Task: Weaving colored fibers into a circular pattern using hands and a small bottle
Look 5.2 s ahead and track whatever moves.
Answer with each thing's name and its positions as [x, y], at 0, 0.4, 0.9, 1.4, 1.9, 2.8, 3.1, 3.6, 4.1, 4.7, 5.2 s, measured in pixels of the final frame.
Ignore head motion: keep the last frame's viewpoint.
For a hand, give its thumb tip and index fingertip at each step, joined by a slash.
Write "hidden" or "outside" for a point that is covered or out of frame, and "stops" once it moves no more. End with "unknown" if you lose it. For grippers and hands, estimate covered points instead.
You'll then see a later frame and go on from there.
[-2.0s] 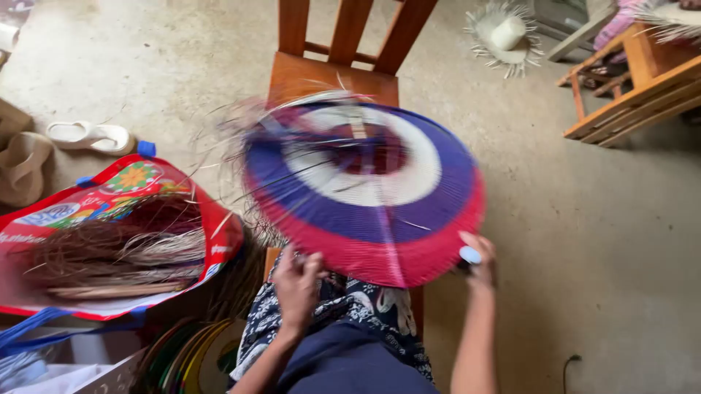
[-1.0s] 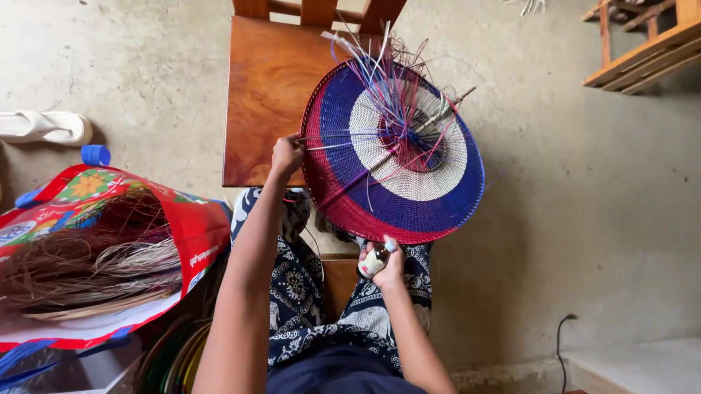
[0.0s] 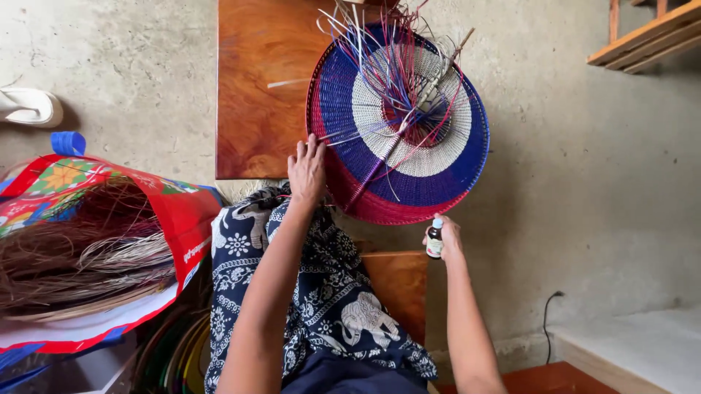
round woven piece in red, blue and white: [398, 124] [392, 124] [389, 121] [394, 110] [396, 112] [389, 106] [388, 97] stops
small brown bottle with pale blue cap: [435, 240] [431, 246] [412, 190] [422, 98] [471, 80] [358, 145] [344, 82] [346, 84] [343, 75] [337, 56] [343, 41]
left hand: [318, 162]/[323, 144] [326, 179]/[322, 146] [327, 186]/[316, 132] [330, 176]/[320, 121] [334, 176]/[323, 123] [313, 121]/[308, 90] [313, 123]/[309, 93] [314, 122]/[310, 91] [316, 121]/[309, 90] stops
right hand: [436, 213]/[432, 219] [433, 217]/[427, 214] [405, 165]/[390, 167] [411, 72]/[402, 88] [471, 50]/[452, 59] [367, 129]/[353, 140] [353, 63]/[338, 76] [358, 69]/[341, 80] [356, 58]/[340, 65] [353, 36]/[332, 48] [358, 23]/[339, 30]

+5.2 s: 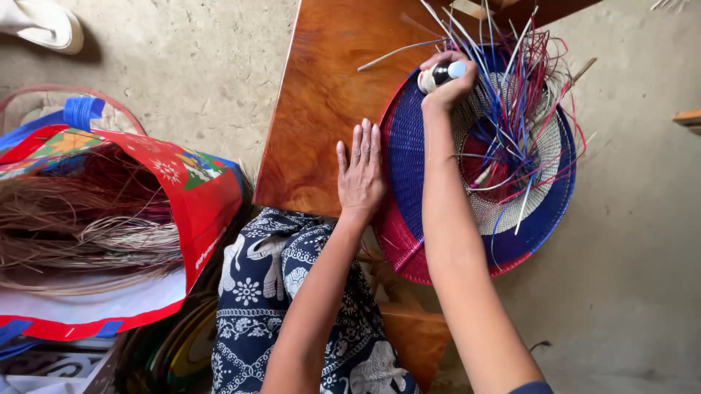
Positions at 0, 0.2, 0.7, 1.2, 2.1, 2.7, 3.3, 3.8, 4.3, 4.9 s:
round woven piece in red, blue and white: [475, 162] [471, 162] [465, 166] [468, 171] [466, 170] [467, 173] [476, 175] [479, 175] [477, 175] [472, 215]
small brown bottle with pale blue cap: [439, 74] [413, 118] [404, 171] [403, 173] [396, 165] [412, 203] [436, 193] [407, 200] [410, 196] [404, 194]
left hand: [376, 162]/[375, 127] [374, 162]/[375, 128] [377, 163]/[375, 128] [375, 164]/[372, 130] [371, 162]/[372, 129] [371, 169]/[372, 130] [373, 166]/[374, 131] [374, 164]/[376, 129] [371, 167]/[374, 132] [374, 197]/[368, 175]
right hand: [468, 59]/[440, 59] [435, 97]/[407, 104] [423, 156]/[399, 162] [426, 159]/[398, 164] [417, 149]/[392, 154] [430, 190]/[407, 194] [456, 179]/[432, 183] [420, 184]/[398, 192] [424, 182]/[403, 188] [417, 180]/[396, 183]

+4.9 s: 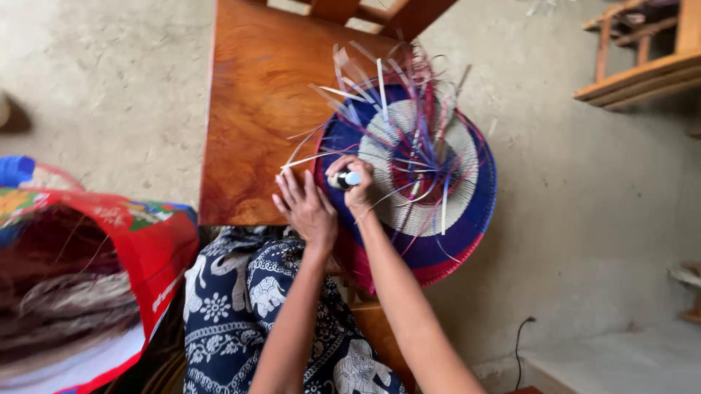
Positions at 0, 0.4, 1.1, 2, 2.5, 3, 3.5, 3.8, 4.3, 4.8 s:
round woven piece in red, blue and white: [405, 186] [413, 192] [415, 178] [411, 176] [410, 177] [412, 178] [413, 177] [412, 171] [412, 167] [409, 163]
small brown bottle with pale blue cap: [343, 180] [357, 181] [343, 168] [352, 149] [363, 151] [374, 135] [384, 132] [388, 187] [388, 190] [369, 191]
left hand: [319, 190]/[308, 171] [321, 159]/[321, 135] [321, 170]/[321, 148] stops
right hand: [350, 164]/[334, 172] [363, 163]/[346, 169] [350, 151]/[334, 159] [365, 135]/[347, 142] [379, 136]/[360, 143] [393, 119]/[373, 125] [398, 117]/[383, 123] [401, 176]/[384, 181] [404, 179]/[388, 180] [383, 175]/[366, 183]

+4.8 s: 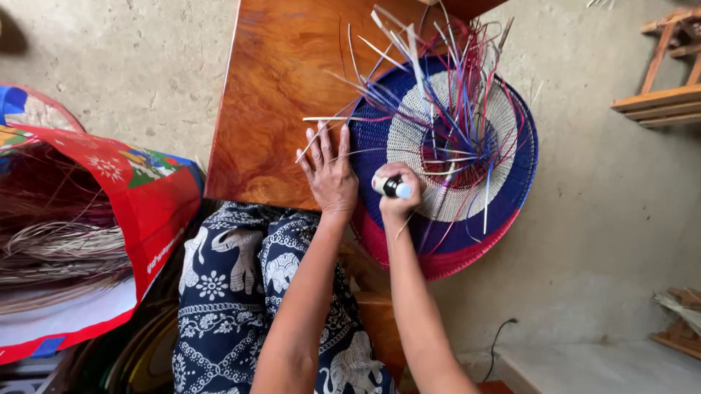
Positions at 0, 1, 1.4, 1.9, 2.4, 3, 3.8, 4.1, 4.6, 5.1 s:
round woven piece in red, blue and white: [441, 164] [443, 167] [443, 162] [444, 165] [444, 180] [446, 183] [448, 189] [453, 183] [450, 187] [443, 191]
small brown bottle with pale blue cap: [391, 187] [392, 145] [384, 113] [377, 123] [399, 129] [376, 149] [381, 194] [414, 148] [399, 187] [389, 202]
left hand: [340, 156]/[345, 126] [341, 158]/[345, 128] [341, 156]/[346, 128] [345, 157]/[347, 129] [343, 181]/[342, 158] [352, 149]/[351, 129] [349, 150]/[353, 127] [347, 149]/[354, 128] [347, 166]/[350, 140] [345, 165]/[348, 141]
right hand: [410, 172]/[390, 177] [412, 129]/[395, 131] [401, 96]/[379, 101] [397, 105]/[372, 109] [419, 115]/[398, 117] [394, 133]/[375, 137] [394, 182]/[374, 184] [429, 132]/[412, 134] [414, 174]/[394, 176] [409, 182]/[387, 193]

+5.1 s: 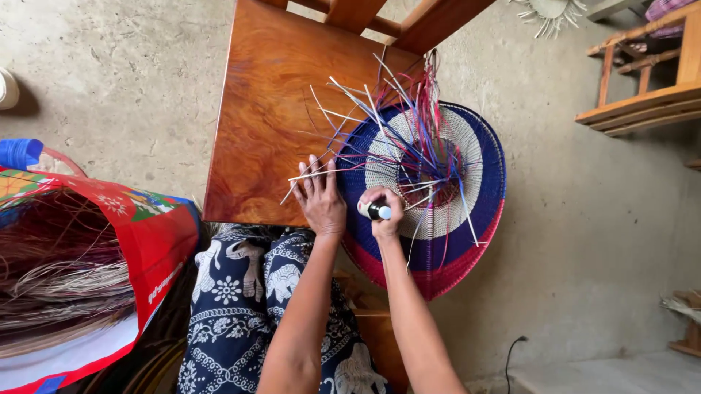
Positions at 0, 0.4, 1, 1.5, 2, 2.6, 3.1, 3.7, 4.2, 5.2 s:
round woven piece in red, blue and white: [419, 197] [423, 188] [422, 195] [420, 205] [417, 203] [410, 208] [411, 208] [411, 207] [416, 204] [415, 197]
small brown bottle with pale blue cap: [373, 211] [396, 132] [380, 184] [425, 188] [359, 193] [417, 188] [380, 222] [471, 208] [419, 205] [542, 136]
left hand: [331, 182]/[332, 161] [331, 181]/[334, 158] [335, 181]/[334, 166] [335, 183]/[331, 174] [335, 186]/[332, 178] [335, 185]/[332, 172] [334, 184]/[331, 171] [332, 182]/[331, 168] stops
right hand: [389, 192]/[371, 203] [414, 114]/[394, 122] [384, 155]/[364, 145] [441, 160]/[422, 134] [343, 167]/[340, 165] [426, 158]/[413, 144] [378, 196]/[380, 172] [464, 172]/[469, 159] [413, 188]/[401, 170] [538, 107]/[568, 82]

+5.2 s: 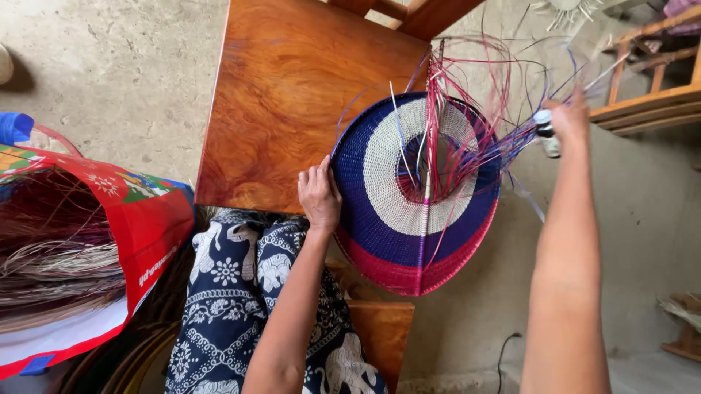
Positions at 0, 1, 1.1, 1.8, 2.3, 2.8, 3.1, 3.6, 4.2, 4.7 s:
small brown bottle with pale blue cap: [548, 134] [358, 195] [363, 174] [372, 136] [372, 139] [398, 134] [381, 188] [390, 189] [390, 191] [396, 186]
right hand: [545, 103]/[577, 78] [375, 176]/[357, 189] [382, 156]/[363, 170] [389, 118]/[374, 127] [387, 120]/[372, 131] [417, 117]/[400, 126] [402, 172]/[381, 181] [415, 173]/[391, 179] [414, 178]/[395, 183] [420, 173]/[400, 177]

